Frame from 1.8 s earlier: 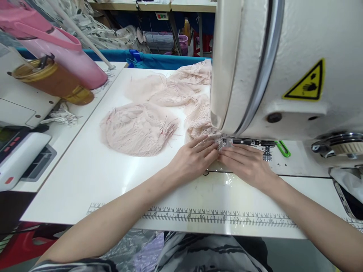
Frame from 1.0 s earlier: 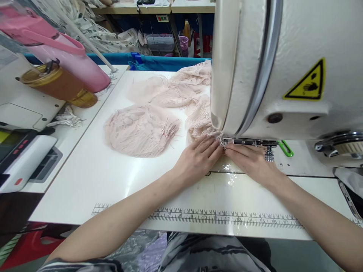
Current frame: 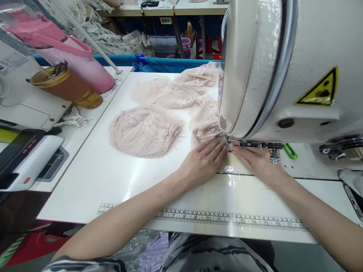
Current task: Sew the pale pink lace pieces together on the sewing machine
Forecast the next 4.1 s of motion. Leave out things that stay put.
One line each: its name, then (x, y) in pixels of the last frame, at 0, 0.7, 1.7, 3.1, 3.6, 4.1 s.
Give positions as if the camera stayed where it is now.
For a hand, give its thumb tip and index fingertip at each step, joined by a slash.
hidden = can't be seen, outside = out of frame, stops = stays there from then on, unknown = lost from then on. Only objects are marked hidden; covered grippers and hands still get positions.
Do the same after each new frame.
pale pink lace piece: (206, 126) (206, 126) (206, 123) (211, 133) stops
pale pink lace piece: (145, 131) (145, 131) (145, 131) (148, 134) (93, 171) (227, 199)
left hand: (222, 159)/(227, 150) (224, 159)/(228, 149) (225, 158)/(227, 144) (130, 125)/(130, 128) (79, 121)/(89, 123) (224, 159)/(225, 155)
right hand: (236, 153)/(232, 149) (233, 161)/(229, 152) (235, 155)/(232, 145) (244, 149)/(243, 146) (243, 147)/(242, 142) (249, 144)/(247, 148)

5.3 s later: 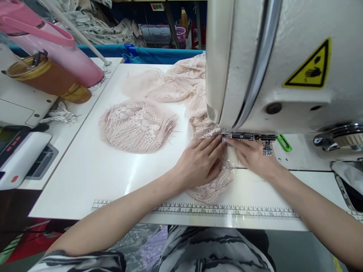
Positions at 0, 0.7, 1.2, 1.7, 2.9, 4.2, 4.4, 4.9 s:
pale pink lace piece: (211, 172) (211, 172) (210, 175) (208, 169) (207, 151) (209, 145) (208, 144) (207, 141)
left hand: (222, 162)/(226, 144) (222, 161)/(228, 143) (208, 152)/(208, 145) (207, 213)/(211, 207) (220, 165)/(214, 172) (221, 167)/(225, 156) (222, 165)/(225, 153) (215, 159)/(218, 157)
right hand: (237, 145)/(226, 142) (234, 145)/(226, 141) (246, 150)/(234, 151) (238, 160)/(231, 164) unknown

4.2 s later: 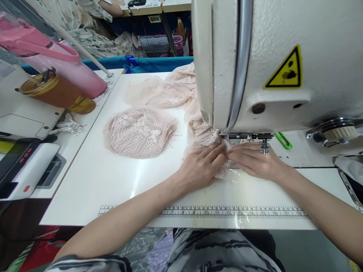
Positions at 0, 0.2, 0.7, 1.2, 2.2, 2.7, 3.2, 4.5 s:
pale pink lace piece: (208, 147) (208, 146) (206, 143) (205, 141) (205, 139) (206, 137) (204, 136) (201, 135)
left hand: (222, 168)/(225, 156) (222, 166)/(225, 154) (215, 161)/(218, 158) (206, 156)/(214, 156) (218, 161)/(223, 145) (221, 160)/(226, 146) (212, 157)/(221, 149) (216, 158)/(223, 145)
right hand: (235, 161)/(227, 158) (234, 159)/(228, 157) (229, 161)/(220, 162) (227, 159)/(219, 160) (234, 150)/(226, 150) (235, 150)/(226, 145) unknown

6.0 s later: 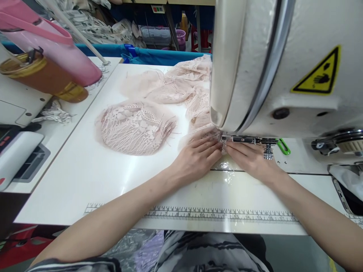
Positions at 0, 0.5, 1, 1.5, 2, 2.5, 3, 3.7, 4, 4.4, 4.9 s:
pale pink lace piece: (204, 135) (203, 133) (202, 132) (201, 131) (201, 130) (202, 128) (202, 127) (200, 124) stops
left hand: (219, 157)/(220, 153) (216, 154)/(218, 154) (216, 158)/(226, 147) (215, 158)/(223, 147) (215, 158)/(222, 146) (219, 158)/(223, 145) (219, 157)/(225, 146) (213, 156)/(221, 149) (213, 155)/(221, 146) stops
right hand: (235, 152)/(224, 150) (227, 153)/(224, 152) (228, 156)/(219, 158) (226, 158)/(217, 158) (231, 155)/(221, 158) (233, 150)/(226, 149) (231, 148)/(228, 148) (225, 162)/(221, 153) (225, 160)/(223, 151) (226, 159)/(224, 148) (226, 159)/(223, 150)

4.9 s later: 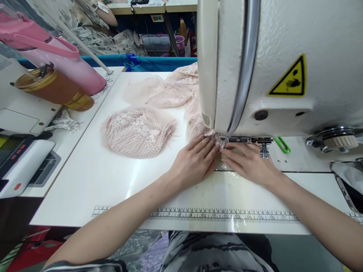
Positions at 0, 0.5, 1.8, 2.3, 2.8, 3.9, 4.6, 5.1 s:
pale pink lace piece: (197, 126) (197, 125) (205, 120) (202, 130) stops
pale pink lace piece: (138, 133) (138, 133) (138, 133) (140, 135) (131, 139) (205, 171) (202, 167) (205, 166)
left hand: (218, 159)/(220, 147) (219, 157)/(220, 145) (214, 117)/(220, 118) (151, 137)/(153, 137) (141, 136)/(138, 140) (223, 159)/(226, 144) (222, 158)/(225, 145) (222, 162)/(223, 151)
right hand: (226, 160)/(222, 151) (227, 158)/(222, 147) (235, 149)/(233, 144) (235, 149)/(233, 144) (235, 148)/(233, 143) (238, 151)/(224, 150) (233, 149)/(224, 142) (238, 150)/(224, 149)

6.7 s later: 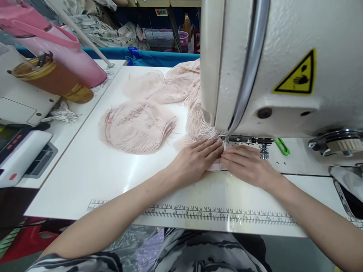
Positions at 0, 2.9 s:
left hand: (215, 163)/(223, 149) (210, 156)/(219, 148)
right hand: (228, 162)/(220, 163) (230, 154)/(218, 154)

